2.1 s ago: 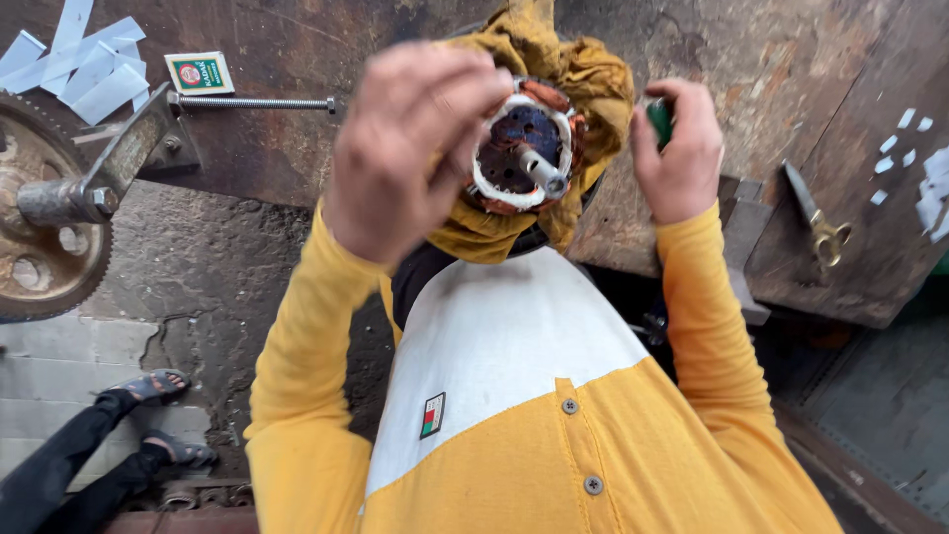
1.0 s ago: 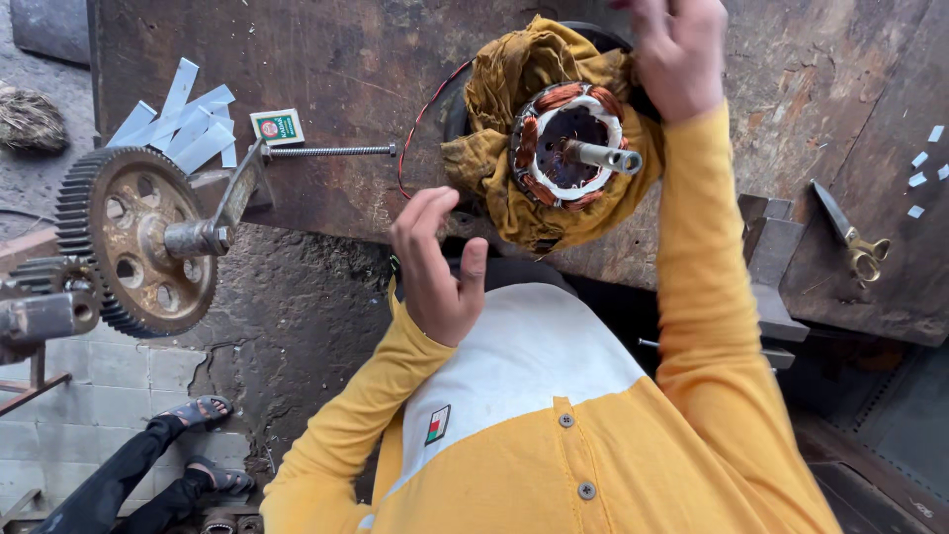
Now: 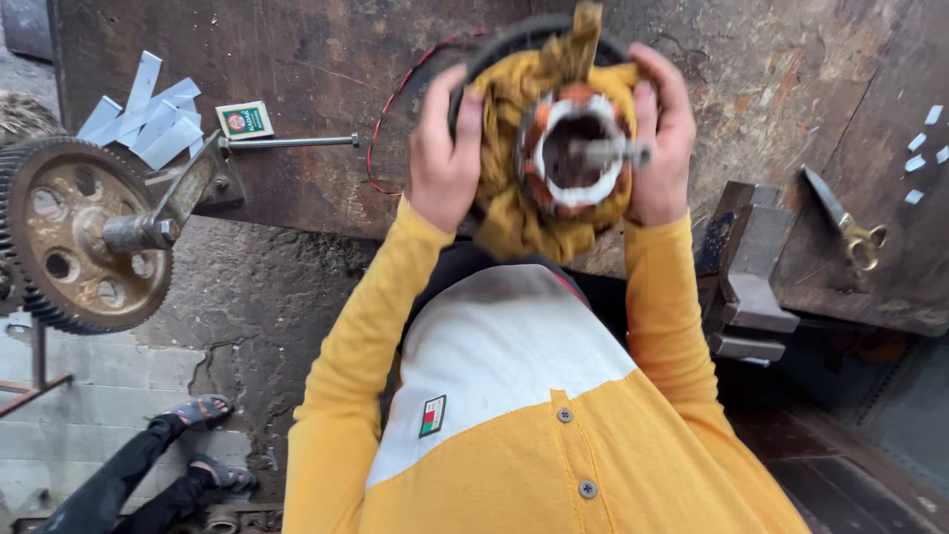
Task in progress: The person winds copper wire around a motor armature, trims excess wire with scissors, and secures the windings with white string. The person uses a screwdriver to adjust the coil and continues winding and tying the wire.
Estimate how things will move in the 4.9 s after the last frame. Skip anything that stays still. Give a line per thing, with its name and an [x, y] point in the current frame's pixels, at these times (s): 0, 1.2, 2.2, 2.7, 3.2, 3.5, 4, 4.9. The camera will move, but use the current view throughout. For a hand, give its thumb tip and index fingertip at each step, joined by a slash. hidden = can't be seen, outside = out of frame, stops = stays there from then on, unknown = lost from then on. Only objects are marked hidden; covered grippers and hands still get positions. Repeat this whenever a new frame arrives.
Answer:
copper-wound motor armature with shaft: [578, 148] [564, 172] [543, 168] [534, 185] [534, 185] [534, 185] [508, 158] [529, 149]
stained yellow cloth: [526, 133] [485, 120] stops
round black plastic spool: [512, 42] [432, 95] stops
left hand: [474, 92]/[466, 58] [560, 189]/[547, 170] [531, 253]/[544, 222] [575, 224]/[576, 206] [563, 258]/[579, 234] [401, 206]/[379, 149] [534, 211]/[530, 194] [495, 196]/[492, 164]
right hand: [643, 74]/[635, 33] [699, 191]/[661, 167] [658, 278]/[654, 266] [870, 149]/[859, 133] [587, 213]/[579, 206] [682, 149]/[664, 140] [931, 74]/[915, 49] [554, 191]/[554, 169]

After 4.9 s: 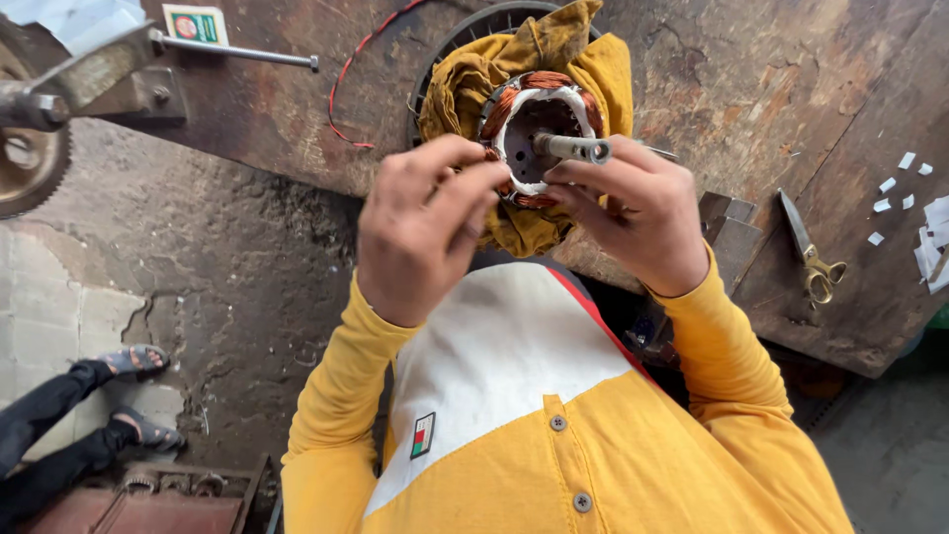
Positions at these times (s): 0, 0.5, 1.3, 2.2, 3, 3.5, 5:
copper-wound motor armature with shaft: [543, 139] [541, 152] [553, 148] [554, 153] [557, 148] [554, 157] hidden
thin copper wire strand: hidden [616, 152] [662, 223] [635, 187] [761, 118] hidden hidden
left hand: [499, 187]/[502, 151] [540, 229]/[535, 198] [566, 215]/[561, 186] [558, 214]/[571, 204] [548, 221]/[556, 209] [554, 224]/[567, 204] [635, 98]/[645, 65]
right hand: [558, 188]/[563, 164] [602, 155]/[610, 146] [623, 208]/[594, 167] [601, 174]/[611, 150] [731, 130]/[727, 131] [712, 191]/[721, 172] [553, 137]/[551, 114]

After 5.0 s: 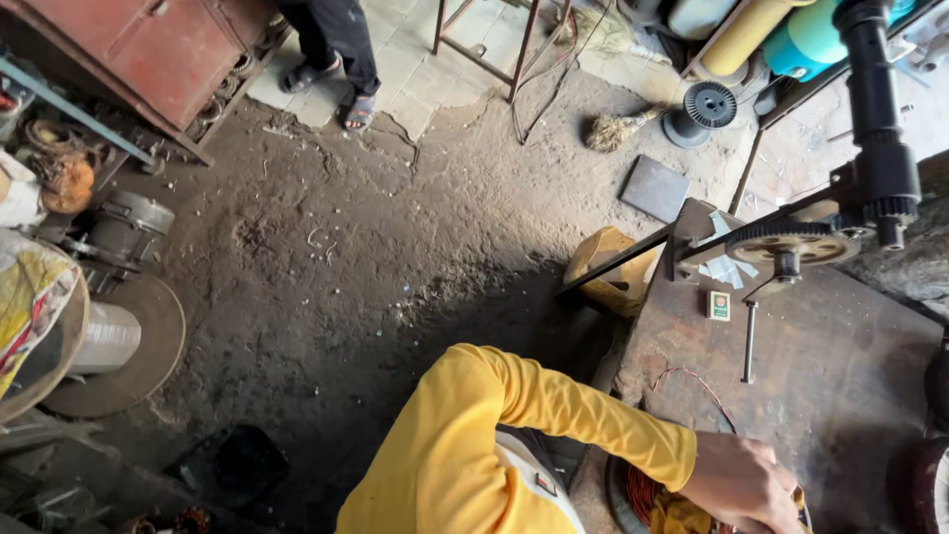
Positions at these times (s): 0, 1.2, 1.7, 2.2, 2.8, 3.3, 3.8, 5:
copper-wound motor armature with shaft: hidden [863, 498] [851, 523] [824, 521] outside outside [816, 495] [760, 493]
left hand: outside [831, 380]/[851, 364] [778, 513]/[828, 519] [764, 518]/[790, 516] outside outside [754, 471]/[761, 476] [728, 474]/[734, 479]
right hand: [715, 484]/[735, 481] outside outside [759, 532]/outside outside outside [776, 524]/[804, 531] [716, 527]/outside

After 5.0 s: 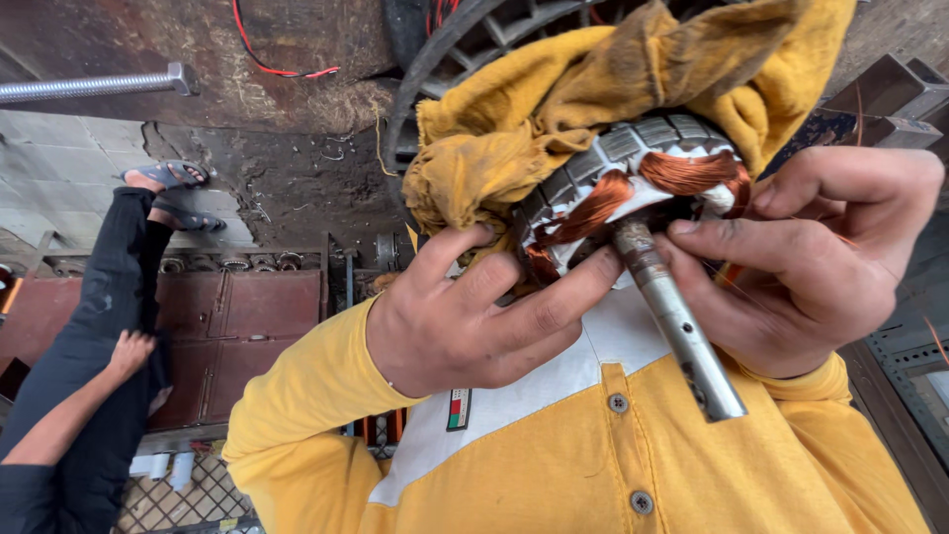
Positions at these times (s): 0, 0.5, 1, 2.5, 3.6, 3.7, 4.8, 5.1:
copper-wound motor armature with shaft: [630, 200] [708, 416] stops
left hand: [566, 299]/[581, 275] [554, 367]/[560, 378] [553, 401]/[595, 433] [679, 293]/[752, 336] outside outside [601, 408]/[626, 397] [545, 481]/[552, 480]
right hand: [671, 241]/[704, 225] [752, 275]/[783, 261] outside outside [722, 269]/[750, 254] [708, 292]/[726, 289] outside/[853, 505] [548, 350]/[584, 369]

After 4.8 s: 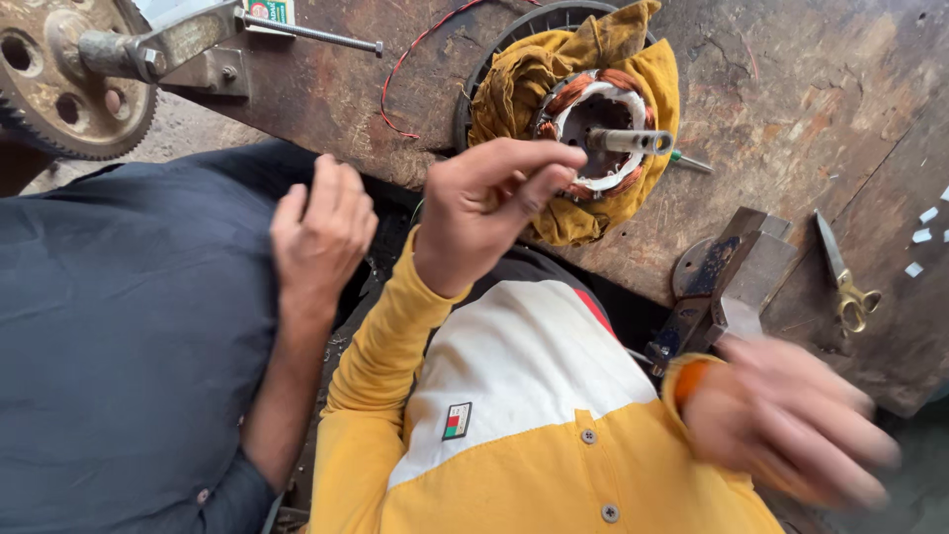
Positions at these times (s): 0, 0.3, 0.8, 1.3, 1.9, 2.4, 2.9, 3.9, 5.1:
left hand: [565, 172]/[576, 144] [533, 219]/[540, 187] [477, 179]/[467, 139] [521, 223]/[536, 215] [544, 222]/[532, 193] [556, 241]/[576, 211] [564, 227]/[565, 208] [556, 244]/[566, 224] [560, 207]/[558, 181]
right hand: [774, 441]/[777, 398] [533, 219]/[555, 183] [584, 225]/[600, 211] [566, 236]/[572, 223] [609, 249]/[617, 238] [600, 265]/[610, 258] [596, 257]/[604, 252] [591, 254]/[595, 241] [603, 204]/[609, 186]

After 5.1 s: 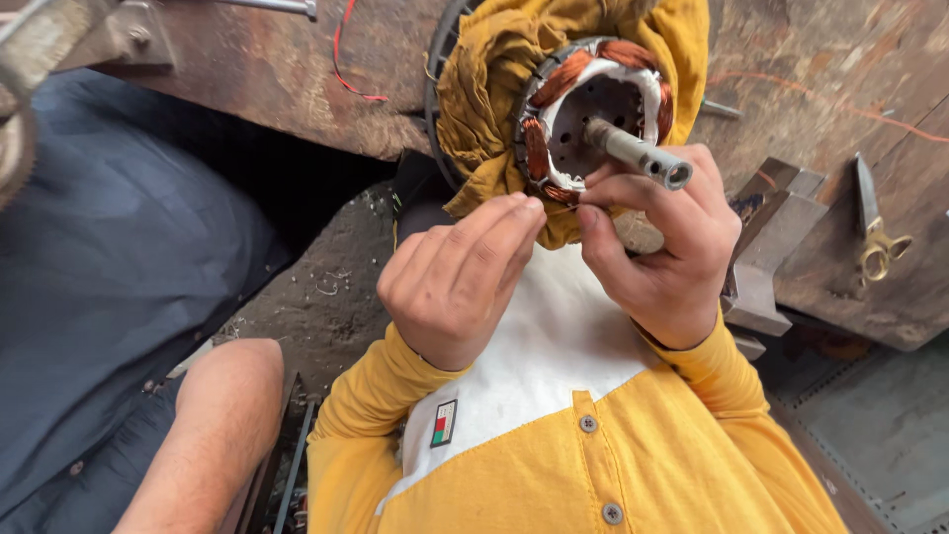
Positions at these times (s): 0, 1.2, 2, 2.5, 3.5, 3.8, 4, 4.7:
left hand: [536, 222]/[530, 201] [534, 213]/[505, 167] [528, 202]/[533, 168] [521, 224]/[537, 192] [529, 214]/[528, 187] [535, 212]/[533, 176] [504, 225]/[535, 189] [505, 223]/[527, 196]
right hand: [590, 210]/[597, 194] [589, 200]/[604, 186] [586, 210]/[602, 200] [572, 247]/[563, 243] [564, 243]/[573, 225] [564, 236]/[572, 220] [572, 234]/[577, 219] [560, 242]/[553, 228]

